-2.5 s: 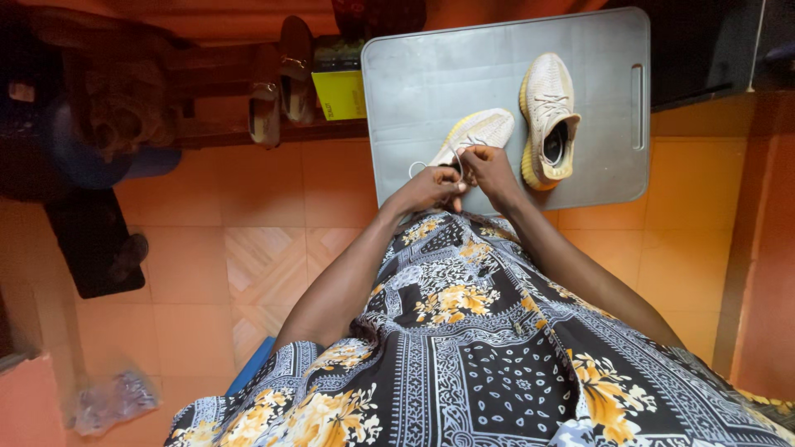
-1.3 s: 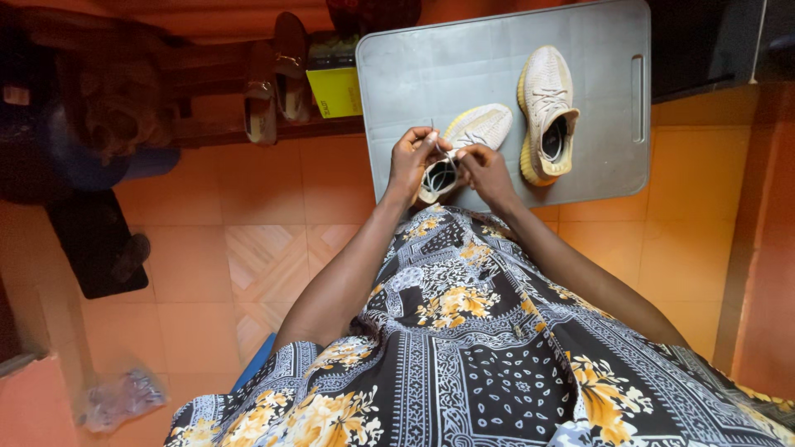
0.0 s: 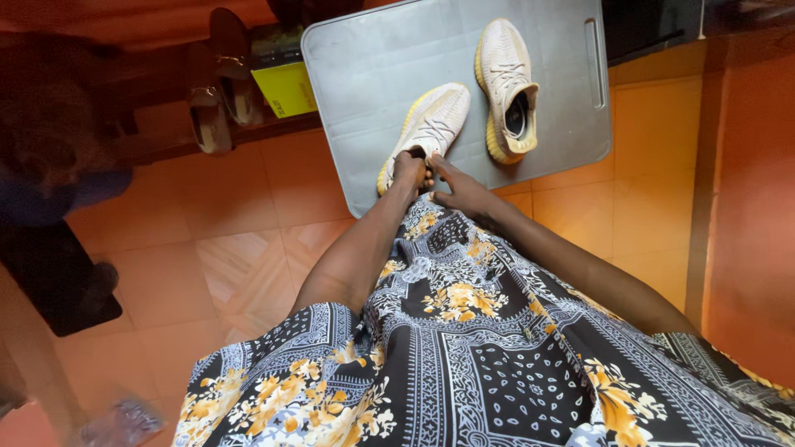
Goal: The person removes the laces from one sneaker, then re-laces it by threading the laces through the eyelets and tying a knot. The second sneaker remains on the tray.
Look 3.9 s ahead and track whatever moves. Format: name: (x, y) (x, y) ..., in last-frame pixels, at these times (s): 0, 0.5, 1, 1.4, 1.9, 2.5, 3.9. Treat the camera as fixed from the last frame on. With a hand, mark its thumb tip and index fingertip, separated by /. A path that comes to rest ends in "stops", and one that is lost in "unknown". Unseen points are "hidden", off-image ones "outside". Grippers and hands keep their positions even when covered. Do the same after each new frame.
cream knit sneaker with yellow sole: (425, 134) (425, 137) (422, 139) (425, 140) (423, 140) (421, 143) (420, 151)
white shoelace: (434, 134) (434, 138) (430, 138) (432, 139) (428, 140) (426, 141) (447, 170)
left hand: (422, 161)/(428, 159) (418, 165)/(423, 158) (418, 164)/(424, 159) (418, 168)/(423, 162) (414, 171)/(418, 163) (416, 173)/(421, 162) (409, 175)/(408, 170)
right hand: (433, 196)/(429, 158) (449, 177)/(446, 159) (445, 164)/(440, 147) (443, 162)/(443, 157) (438, 164)/(438, 156) (439, 161)/(440, 157) (479, 158)/(479, 158)

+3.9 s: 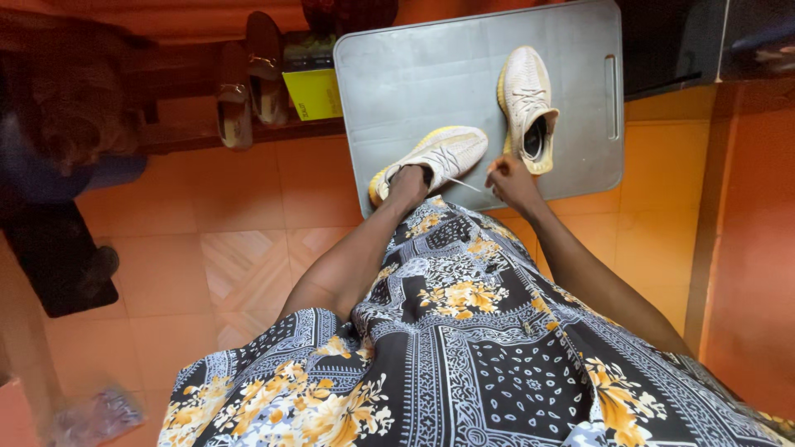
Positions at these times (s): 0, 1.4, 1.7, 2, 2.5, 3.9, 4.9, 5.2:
cream knit sneaker with yellow sole: (434, 160) (429, 154) (429, 153) (428, 156) (429, 160) (441, 135) stops
white shoelace: (457, 180) (450, 160) (456, 175) (446, 168) (438, 160) (454, 137) (449, 171) (451, 174)
left hand: (420, 183)/(419, 179) (425, 178)/(424, 172) (424, 178)/(421, 173) (420, 179)/(422, 171) (427, 185)/(434, 179) (425, 153)/(420, 156) (444, 181)/(443, 183) (455, 199)/(449, 199)
right hand: (490, 172)/(490, 172) (473, 143)/(480, 149) (480, 145)/(483, 153) (454, 176)/(457, 174) (441, 179)/(446, 181) (477, 142)/(483, 126) (453, 163)/(451, 183) (454, 160)/(455, 162)

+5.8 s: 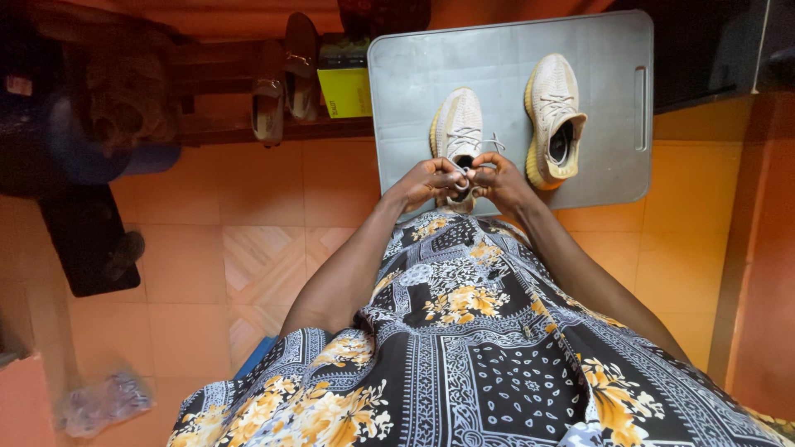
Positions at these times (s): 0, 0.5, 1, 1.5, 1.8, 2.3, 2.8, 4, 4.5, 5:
cream knit sneaker with yellow sole: (457, 142) (457, 142) (457, 142) (457, 142) (457, 142) (453, 141) (451, 151) (452, 157) (456, 157) (461, 154)
white shoelace: (463, 174) (463, 176) (461, 180) (471, 185) (491, 149) (471, 159) (467, 143) (455, 154) (460, 151) (460, 146)
left hand: (459, 175)/(459, 175) (450, 182)/(447, 183) (459, 187)/(454, 193) (462, 193)/(461, 197) (459, 180)/(458, 195) (450, 160)/(443, 162) (460, 167)/(463, 164) (442, 199)/(452, 197) (453, 179)/(458, 171) (449, 167)/(447, 152)
right hand: (473, 172)/(475, 165) (481, 168)/(486, 155) (483, 156)/(484, 160) (483, 174)/(474, 184) (507, 155)/(504, 142) (471, 173)/(459, 169) (492, 163)/(491, 158) (475, 178)/(467, 175) (471, 181)/(465, 177) (476, 179)/(475, 168)

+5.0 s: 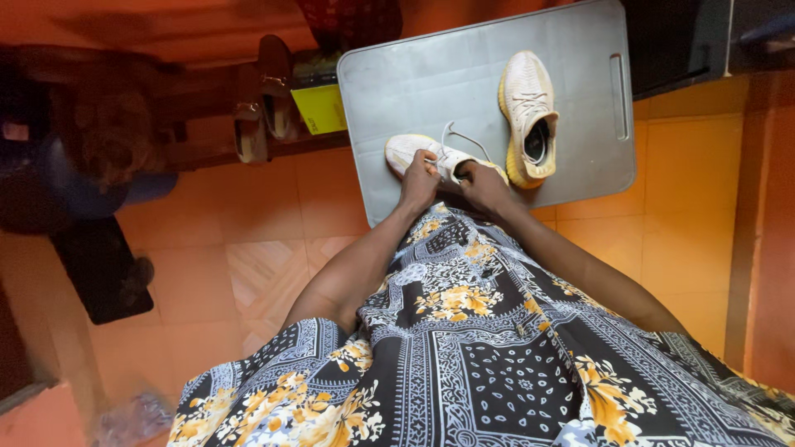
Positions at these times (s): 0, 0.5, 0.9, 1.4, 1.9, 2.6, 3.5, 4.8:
white shoelace: (445, 151) (438, 156) (416, 167) (428, 175) (447, 150) (431, 157) (444, 154) (441, 145)
left hand: (435, 173)/(432, 159) (399, 155)/(388, 146) (360, 163)/(353, 156) (391, 151)/(391, 145) (443, 174)/(437, 166) (398, 149)/(389, 153) (442, 169)/(435, 175) (426, 157)/(430, 159)
right hand: (463, 183)/(461, 172) (481, 168)/(483, 157) (473, 168)/(473, 153) (470, 178)/(468, 160) (468, 180)/(468, 162) (466, 175)/(470, 174) (446, 206)/(450, 191) (449, 188)/(448, 172)

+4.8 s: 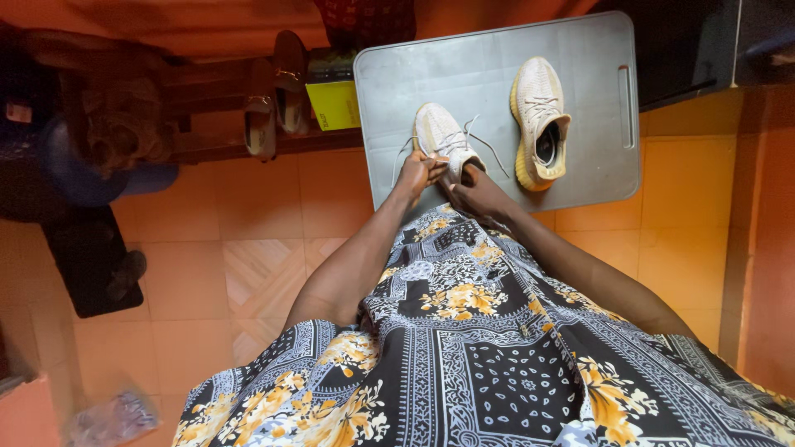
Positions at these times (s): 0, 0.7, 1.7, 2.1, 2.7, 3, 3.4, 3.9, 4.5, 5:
cream knit sneaker with yellow sole: (447, 149) (433, 139) (445, 154) (439, 162) stops
white shoelace: (447, 145) (438, 130) (450, 145) (450, 148) (448, 152) (449, 155) (461, 154) (475, 164) (460, 170) (460, 169)
left hand: (432, 156)/(436, 158) (410, 140)/(414, 139) (439, 128)/(436, 135) (441, 137)/(427, 122) (452, 142)/(454, 139) (450, 129)/(446, 115) (459, 129)/(459, 122) (479, 163)/(479, 160) (421, 138)/(420, 143) (428, 157)/(429, 163)
right hand: (454, 187)/(454, 172) (443, 185)/(437, 184) (447, 191)/(438, 185) (467, 167)/(464, 157) (448, 167)/(451, 166) (455, 190)/(449, 184) (472, 170)/(462, 163) (492, 139)/(481, 136) (490, 157)/(485, 148) (473, 166)/(472, 160)

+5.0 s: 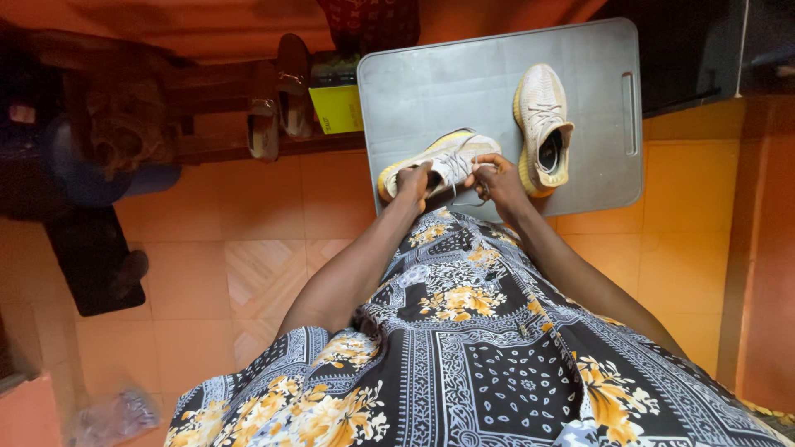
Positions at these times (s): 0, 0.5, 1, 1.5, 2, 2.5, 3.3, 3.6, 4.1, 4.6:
cream knit sneaker with yellow sole: (442, 166) (445, 173) (445, 179) (446, 180) (447, 179) (449, 175) (451, 177) stops
white shoelace: (462, 171) (458, 178) (458, 184) (468, 199) (466, 200) (454, 169) (462, 183) (462, 181) (455, 170) (446, 171)
left hand: (430, 160)/(432, 165) (435, 182)/(431, 166) (439, 194)/(437, 181) (442, 189)/(443, 180) (448, 185)/(446, 181) (447, 173)/(445, 174) (433, 172)/(433, 175) (430, 175)/(430, 177) (432, 163)/(425, 171) (403, 145)/(403, 155)
right hand: (475, 169)/(474, 163) (465, 180)/(463, 180) (459, 173)/(458, 169) (459, 178)/(460, 173) (457, 177)/(457, 174) (467, 181)/(464, 166) (479, 193)/(481, 182) (491, 180)/(492, 169) (478, 179)/(480, 164) (481, 192)/(479, 179)

